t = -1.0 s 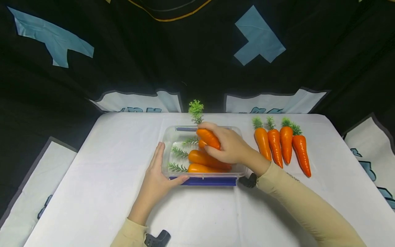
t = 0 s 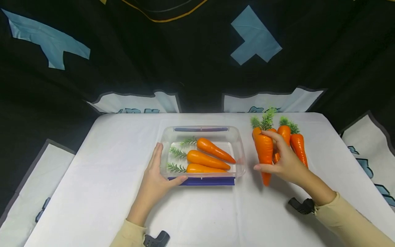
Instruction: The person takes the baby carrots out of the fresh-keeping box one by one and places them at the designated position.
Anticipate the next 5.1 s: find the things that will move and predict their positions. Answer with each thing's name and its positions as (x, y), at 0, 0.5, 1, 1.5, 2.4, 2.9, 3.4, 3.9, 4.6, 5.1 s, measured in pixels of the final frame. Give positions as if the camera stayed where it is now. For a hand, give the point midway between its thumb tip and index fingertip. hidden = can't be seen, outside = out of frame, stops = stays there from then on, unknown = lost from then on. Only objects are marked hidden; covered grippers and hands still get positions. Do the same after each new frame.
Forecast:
orange toy carrot: (265, 154) (268, 173) (268, 178) (267, 180) (267, 184) stops
orange toy carrot: (214, 149) (214, 149) (214, 149) (214, 149) (214, 149) (214, 149) (214, 149) (210, 151) (213, 150) (210, 141)
right hand: (253, 148) (256, 168) (256, 171) (254, 172) (240, 147) (210, 140) (201, 150) (199, 153) (200, 152) (195, 142)

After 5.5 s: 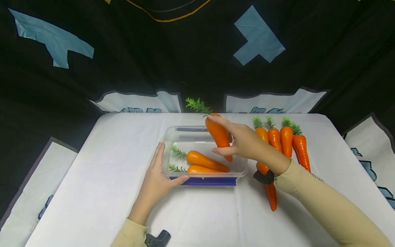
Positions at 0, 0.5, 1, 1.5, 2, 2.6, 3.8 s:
orange toy carrot: (220, 135) (259, 152) (284, 172) (285, 177) (286, 178) (285, 181) (283, 165)
right hand: (206, 135) (247, 148) (269, 165) (271, 169) (270, 169) (270, 158) (197, 155)

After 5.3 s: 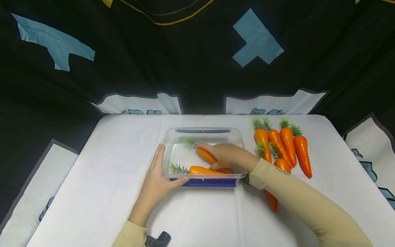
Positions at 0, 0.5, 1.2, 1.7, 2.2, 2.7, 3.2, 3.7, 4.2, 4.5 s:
orange toy carrot: (210, 158) (210, 146) (240, 134) (283, 150) (306, 172) (303, 184) (304, 189) (305, 191) (299, 177) (299, 177)
right hand: (197, 158) (196, 145) (226, 134) (269, 146) (289, 164) (285, 173) (287, 178) (286, 173) (253, 143) (216, 144)

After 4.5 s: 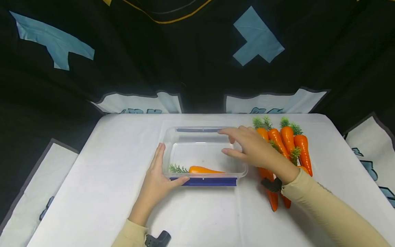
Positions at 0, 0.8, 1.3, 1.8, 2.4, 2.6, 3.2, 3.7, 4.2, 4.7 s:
orange toy carrot: (204, 171) (204, 171) (203, 167) (205, 168) (207, 164) (206, 159) (218, 138) (268, 145) (316, 171) (320, 182)
right hand: (216, 143) (192, 164) (190, 166) (191, 167) (196, 165) (194, 160) (203, 137) (252, 142) (297, 163) (301, 171)

